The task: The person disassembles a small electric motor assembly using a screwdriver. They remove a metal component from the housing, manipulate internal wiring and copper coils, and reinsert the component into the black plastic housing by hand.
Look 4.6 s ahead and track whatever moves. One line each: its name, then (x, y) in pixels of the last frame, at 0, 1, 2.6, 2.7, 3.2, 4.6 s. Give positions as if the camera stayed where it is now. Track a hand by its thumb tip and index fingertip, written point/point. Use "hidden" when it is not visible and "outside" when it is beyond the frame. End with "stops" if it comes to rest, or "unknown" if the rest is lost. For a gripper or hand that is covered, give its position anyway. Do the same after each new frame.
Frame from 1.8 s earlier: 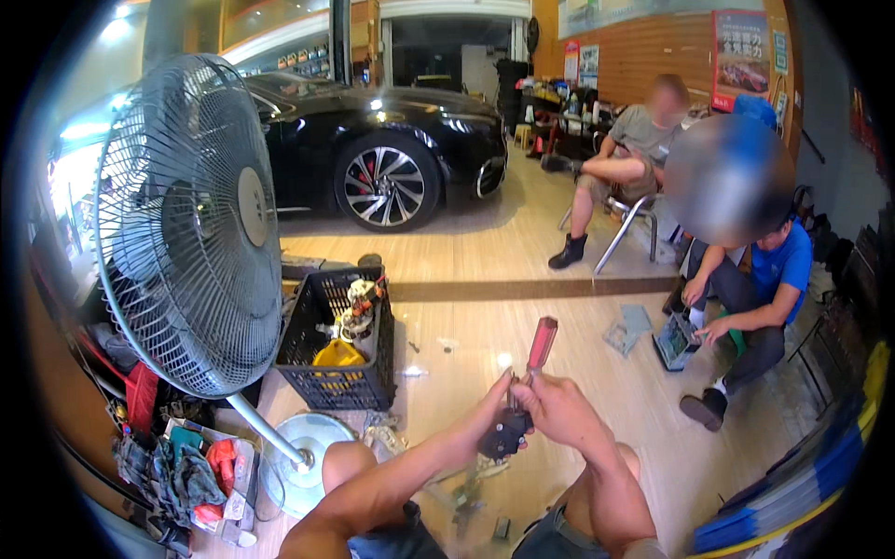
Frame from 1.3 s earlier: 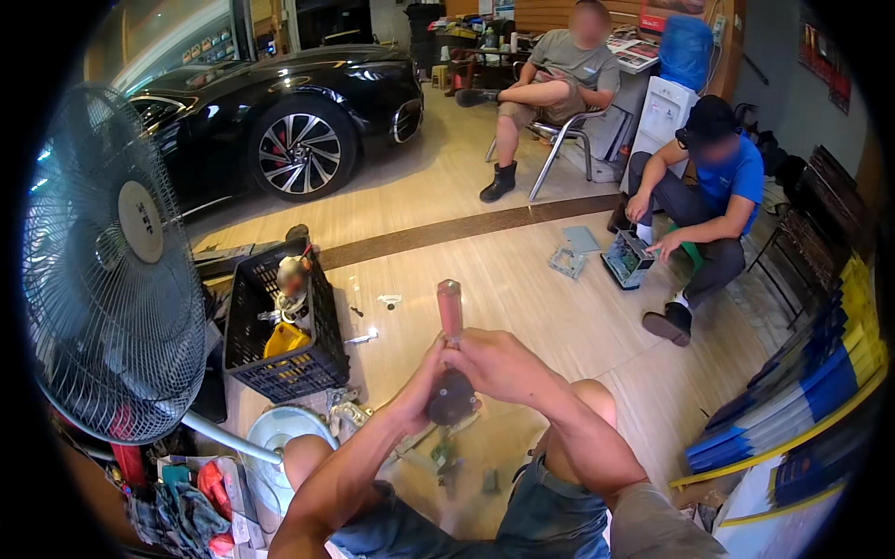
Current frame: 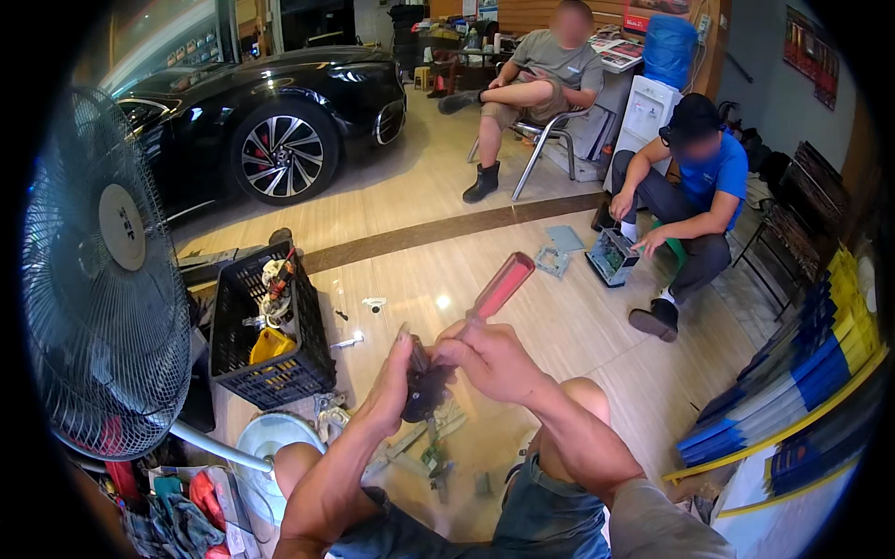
red-handled screwdriver: (478, 312) (499, 303) (531, 358) (526, 369) (519, 410) (465, 317)
left hand: (398, 330)/(449, 357) (402, 327)/(459, 354) (393, 351)/(450, 345) (396, 346)/(450, 348) (393, 342)/(454, 350) (399, 347)/(454, 371)
right hand: (438, 350)/(436, 347) (448, 349)/(448, 351) (443, 389)/(448, 372) (451, 398)/(446, 374) (446, 413)/(448, 390) (440, 364)/(438, 361)

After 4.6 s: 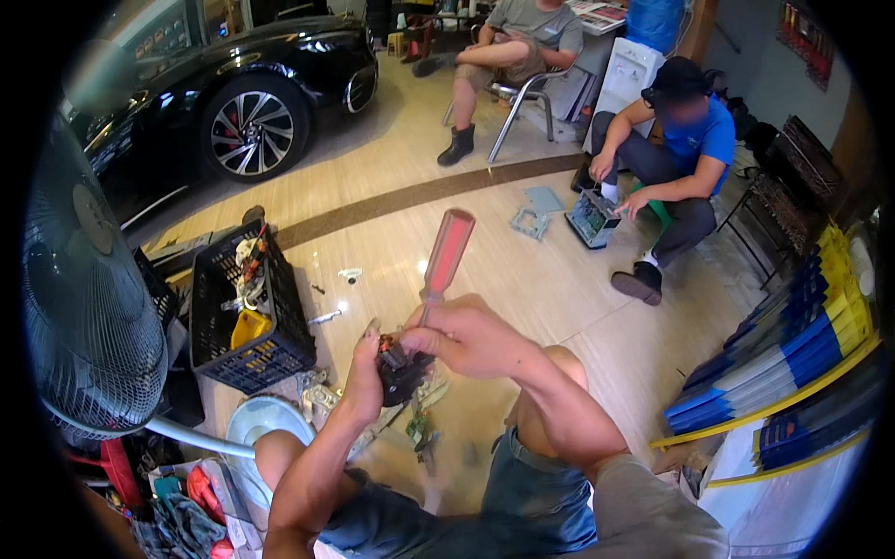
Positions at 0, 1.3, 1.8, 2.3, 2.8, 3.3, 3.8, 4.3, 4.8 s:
red-handled screwdriver: (434, 289) (508, 280) (513, 293) (529, 322) (511, 342) (502, 316) (515, 317) (502, 314) (473, 267)
black motor assembly with copper coils: (401, 368) (426, 364) (417, 364) (419, 360) (421, 362) (431, 367) (420, 362) (398, 356) (412, 374)
left hand: (367, 324)/(427, 346) (440, 402)/(435, 332) (448, 414)/(428, 323) (451, 417)/(422, 321) (452, 416)/(421, 324) (463, 410)/(435, 337) (450, 404)/(426, 339) (423, 384)/(422, 329) (386, 349)/(434, 340)
right hand: (409, 341)/(407, 338) (456, 286)/(429, 292) (456, 320)/(441, 326) (451, 349)/(443, 346) (437, 363)/(437, 354) (443, 355)/(444, 354) (446, 355)/(441, 349) (426, 342)/(423, 341) (424, 310)/(421, 325)

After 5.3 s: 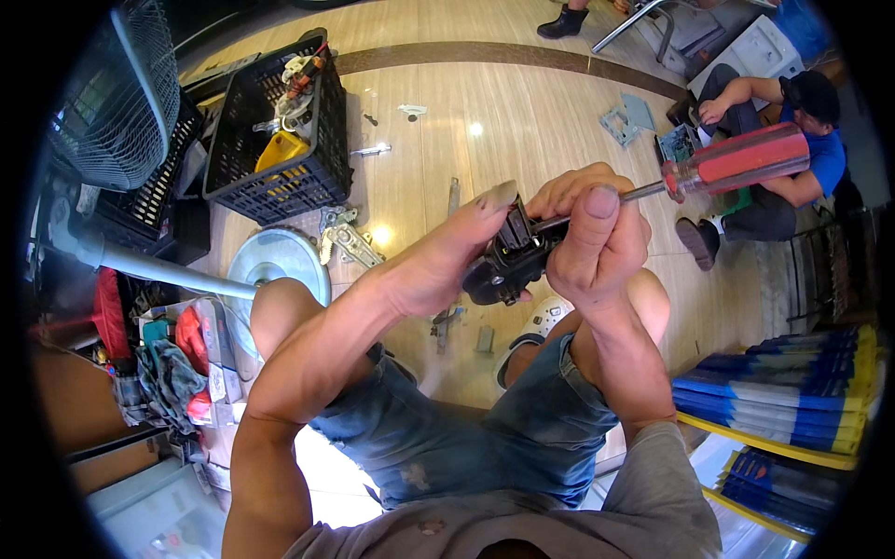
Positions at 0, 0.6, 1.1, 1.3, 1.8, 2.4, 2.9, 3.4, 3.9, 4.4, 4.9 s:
red-handled screwdriver: (677, 179) (660, 175) (652, 177) (668, 173) (685, 153) (696, 179) (666, 188) (564, 167) (594, 142) (608, 121) (498, 162)
black motor assembly with copper coils: (512, 260) (506, 252) (514, 254) (518, 257) (520, 244) (516, 245) (503, 242) (472, 244) (485, 236) (464, 186) (461, 219)
left hand: (490, 186)/(544, 214) (468, 155)/(553, 224) (485, 168)/(549, 225) (488, 167)/(553, 228) (524, 174)/(555, 221) (526, 167)/(559, 222) (510, 156)/(544, 226) (465, 165)/(500, 211) (470, 156)/(508, 211) (402, 104)/(493, 164) (450, 131)/(501, 206)
right hand: (593, 194)/(567, 197) (571, 177)/(555, 186) (558, 181)/(556, 186) (578, 174)/(568, 187) (619, 167)/(585, 179) (638, 194)/(595, 198) (584, 206)/(567, 200) (511, 184)/(529, 185) (538, 169)/(543, 184) (574, 121)/(561, 99) (475, 148)/(476, 142)

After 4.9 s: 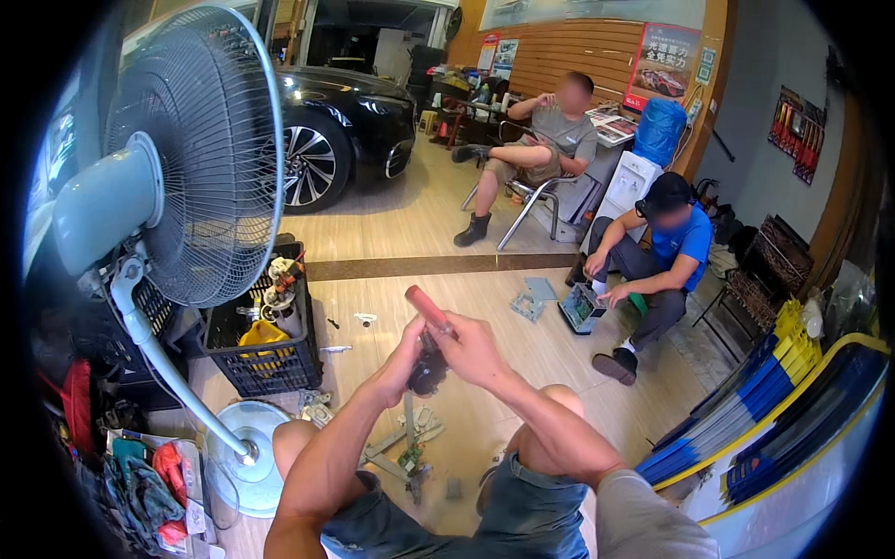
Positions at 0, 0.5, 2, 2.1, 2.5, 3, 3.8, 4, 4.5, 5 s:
red-handled screwdriver: (445, 326) (426, 336) (399, 356) (398, 359) (404, 349) (414, 325) (420, 339) (420, 334) (419, 333) (447, 299)
black motor assembly with copper coils: (427, 366) (406, 369) (374, 342) (376, 344) (374, 321) (383, 314) (385, 308) (384, 308) (397, 315) (416, 326)
left hand: (417, 312)/(448, 359) (418, 328)/(423, 356) (358, 312)/(384, 332) (359, 312)/(386, 332) (360, 296)/(371, 319) (358, 287)/(374, 300) (359, 280)/(374, 303) (361, 286)/(374, 308) (367, 299)/(400, 318) (384, 297)/(422, 303)
right hand: (432, 318)/(431, 318) (412, 348)/(413, 336) (398, 355)/(404, 344) (397, 361)/(403, 348) (398, 341)/(409, 347) (402, 321)/(411, 332) (408, 322)/(422, 334) (411, 320)/(422, 334) (414, 331)/(427, 331) (433, 300)/(443, 306)

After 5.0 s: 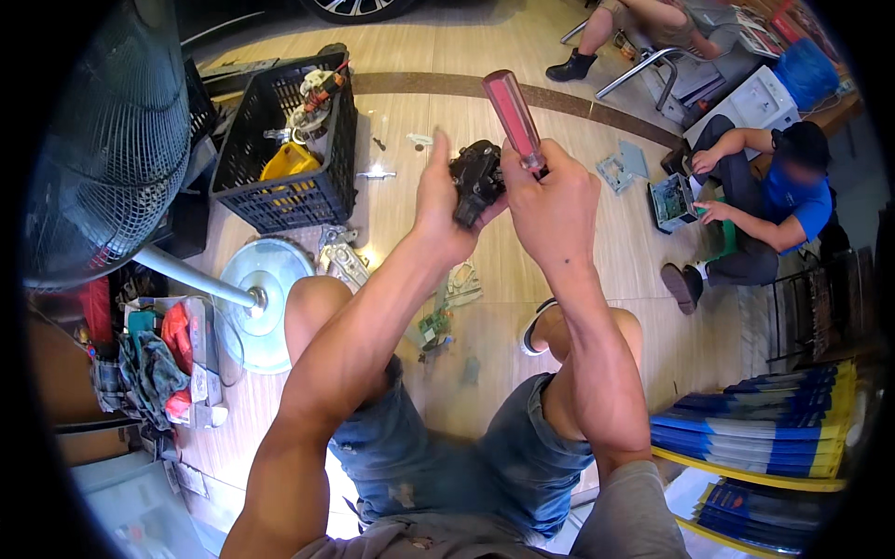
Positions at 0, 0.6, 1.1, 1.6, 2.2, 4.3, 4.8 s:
red-handled screwdriver: (533, 159) (586, 196) (688, 223) (700, 239) (691, 233) (668, 216) (651, 199)
black motor assembly with copper coils: (475, 182) (488, 170) (505, 183) (520, 196) (522, 209) (538, 232) (537, 225)
left hand: (435, 132)/(492, 151) (476, 104)/(516, 132) (501, 113)/(521, 148) (514, 123)/(535, 159) (533, 139)/(544, 178) (555, 172)/(566, 207) (546, 164)/(564, 201)
right hand: (509, 155)/(524, 168) (520, 173)/(530, 166) (723, 183)/(615, 176) (760, 226)/(630, 197) (732, 209)/(619, 211) (618, 154)/(596, 203) (619, 143)/(581, 196)

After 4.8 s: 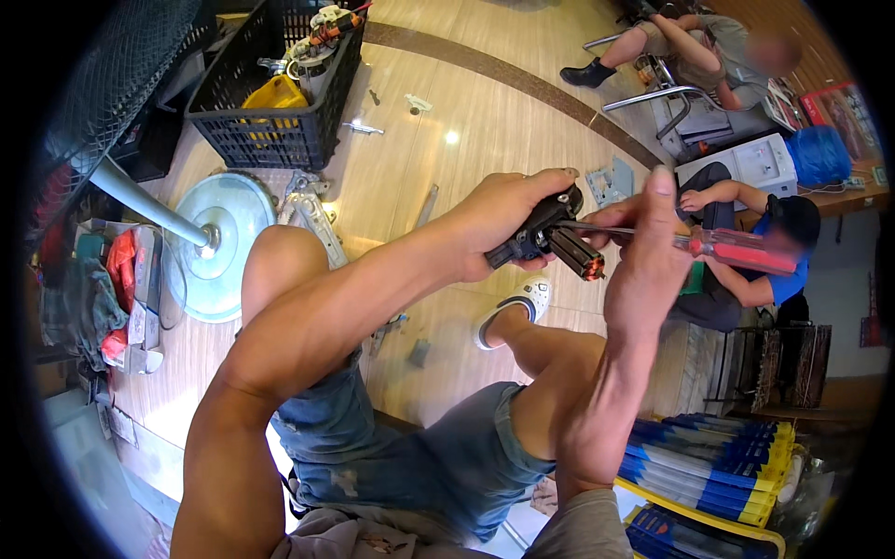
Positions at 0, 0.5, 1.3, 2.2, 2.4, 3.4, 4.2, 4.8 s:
red-handled screwdriver: (680, 240) (675, 240) (670, 232) (629, 259) (625, 253) (624, 215) (684, 209) (751, 361)
black motor assembly with copper coils: (541, 228) (532, 224) (517, 222) (487, 205) (479, 200) (466, 182) (469, 178) (480, 151)
left hand: (570, 167)/(575, 210) (556, 162)/(564, 198) (544, 161)/(543, 201) (512, 141)/(522, 178) (505, 135)/(511, 173) (486, 118)/(492, 157) (487, 116)/(491, 153) (473, 95)/(485, 125)
right hand: (667, 175)/(606, 214) (668, 182)/(603, 216) (635, 169)/(579, 209) (575, 197)/(547, 183) (600, 193)/(548, 197) (626, 212)/(614, 160) (667, 195)/(630, 186) (698, 301)/(686, 279)

